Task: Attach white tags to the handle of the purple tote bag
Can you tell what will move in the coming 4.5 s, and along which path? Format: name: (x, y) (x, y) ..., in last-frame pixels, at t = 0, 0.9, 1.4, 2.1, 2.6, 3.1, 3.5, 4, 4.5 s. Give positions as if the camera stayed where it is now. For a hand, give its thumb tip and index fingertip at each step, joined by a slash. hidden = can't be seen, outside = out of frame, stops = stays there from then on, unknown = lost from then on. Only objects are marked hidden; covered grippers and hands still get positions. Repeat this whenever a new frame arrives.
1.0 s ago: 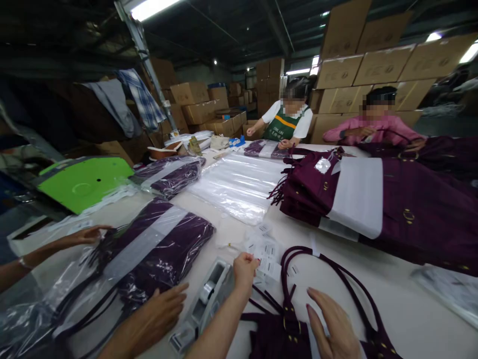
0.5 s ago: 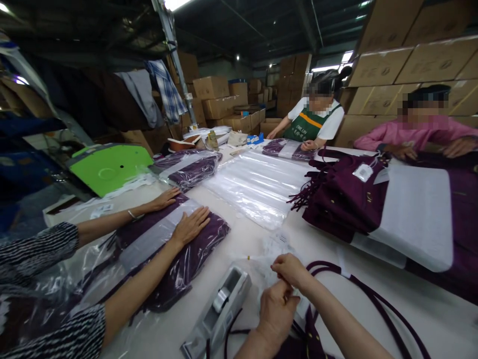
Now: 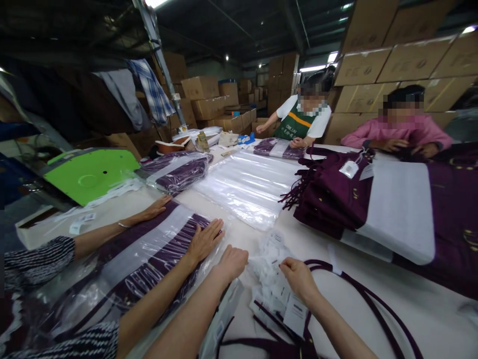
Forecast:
long white barcode hang tag: (295, 315) hidden hidden hidden outside outside outside outside outside
left hand: (245, 260)/(245, 263) (235, 254)/(235, 250) (273, 303)/(278, 306) outside/(308, 349) (291, 353)/outside (289, 355)/outside outside outside outside
right hand: (283, 264)/(283, 273) (311, 291)/(321, 305) outside outside outside outside outside outside outside

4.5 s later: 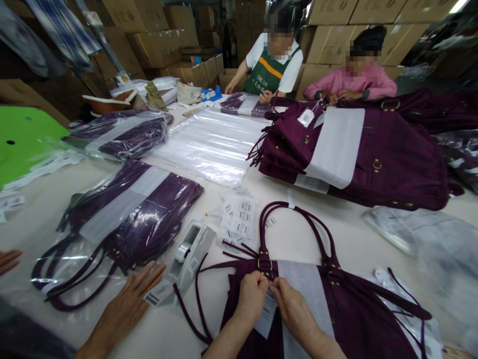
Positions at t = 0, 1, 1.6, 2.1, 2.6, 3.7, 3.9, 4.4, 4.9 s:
long white barcode hang tag: (265, 314) (266, 315) (269, 313) (270, 313) (270, 305) stops
left hand: (190, 286)/(196, 285) (262, 279)/(264, 287) (259, 285)/(265, 284) (259, 281)/(265, 283) (253, 275)/(249, 253) (257, 279)/(261, 291) (257, 279)/(261, 291) (253, 282)/(260, 290) (255, 282)/(259, 292)
right hand: (274, 287)/(271, 292) (274, 285)/(270, 286) (273, 290)/(267, 289) (266, 277)/(266, 282) (266, 271)/(264, 276) (267, 274)/(268, 280) (265, 275)/(267, 281) (262, 278)/(267, 285) (262, 278)/(264, 285)

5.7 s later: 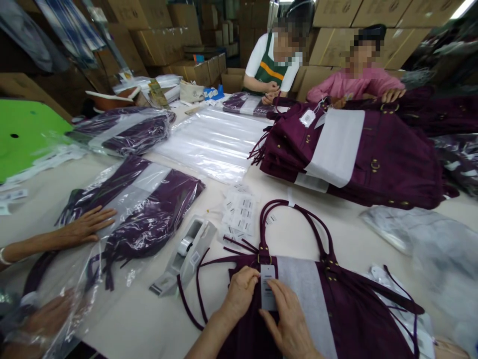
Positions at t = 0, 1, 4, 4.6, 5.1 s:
long white barcode hang tag: (269, 287) (264, 341) stops
glossy white tag with red print: hidden hidden (430, 353) outside outside
left hand: (254, 278)/(262, 280) (261, 292)/(266, 273) unknown

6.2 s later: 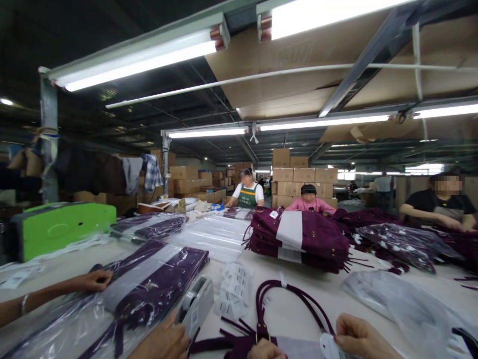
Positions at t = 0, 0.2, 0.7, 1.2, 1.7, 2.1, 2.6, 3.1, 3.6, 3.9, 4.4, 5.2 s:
glossy white tag with red print: (330, 347) outside outside outside outside outside outside outside outside outside outside (273, 348)
left hand: (197, 357)/outside (265, 356)/outside (256, 347)/(260, 346) (256, 334)/(259, 334) (261, 337)/(267, 329) (264, 341)/(272, 337) (253, 338)/(258, 339) (236, 330)/(241, 333) (233, 333)/(240, 338) (232, 334)/(239, 338) (244, 331)/(248, 333) (248, 333)/(244, 335)
right hand: (336, 336)/(345, 338) outside (272, 346)/outside (272, 337)/(278, 355) (270, 331)/(274, 348) (269, 335)/(278, 353) (273, 342)/(274, 350) (249, 332)/(244, 332) (248, 333)/(244, 337) (246, 332)/(244, 339) (249, 329)/(247, 339) (271, 343)/(274, 346)

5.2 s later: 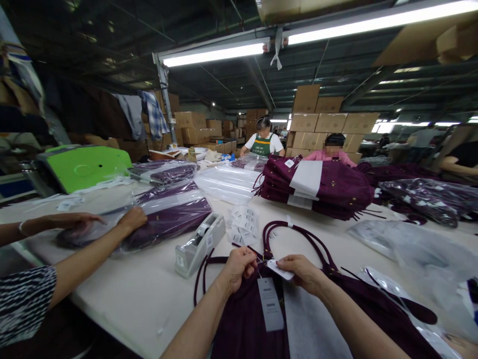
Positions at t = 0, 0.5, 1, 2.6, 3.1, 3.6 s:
purple tote bag with white paper band: (314, 319) (314, 319) (314, 319) (326, 339) (328, 209) (329, 148)
long white barcode hang tag: (270, 304) (270, 304) (270, 304) (270, 304) (296, 204) (315, 129)
glossy white tag with red print: (280, 269) (272, 277) (263, 272) (238, 297) (282, 188) (306, 129)
left hand: (256, 256)/(253, 257) (263, 279)/(258, 270) (271, 293)/(268, 283) (187, 246)/(173, 208) unknown
right hand: (275, 264)/(279, 266) (268, 277)/(277, 279) (261, 269)/(265, 279) unknown

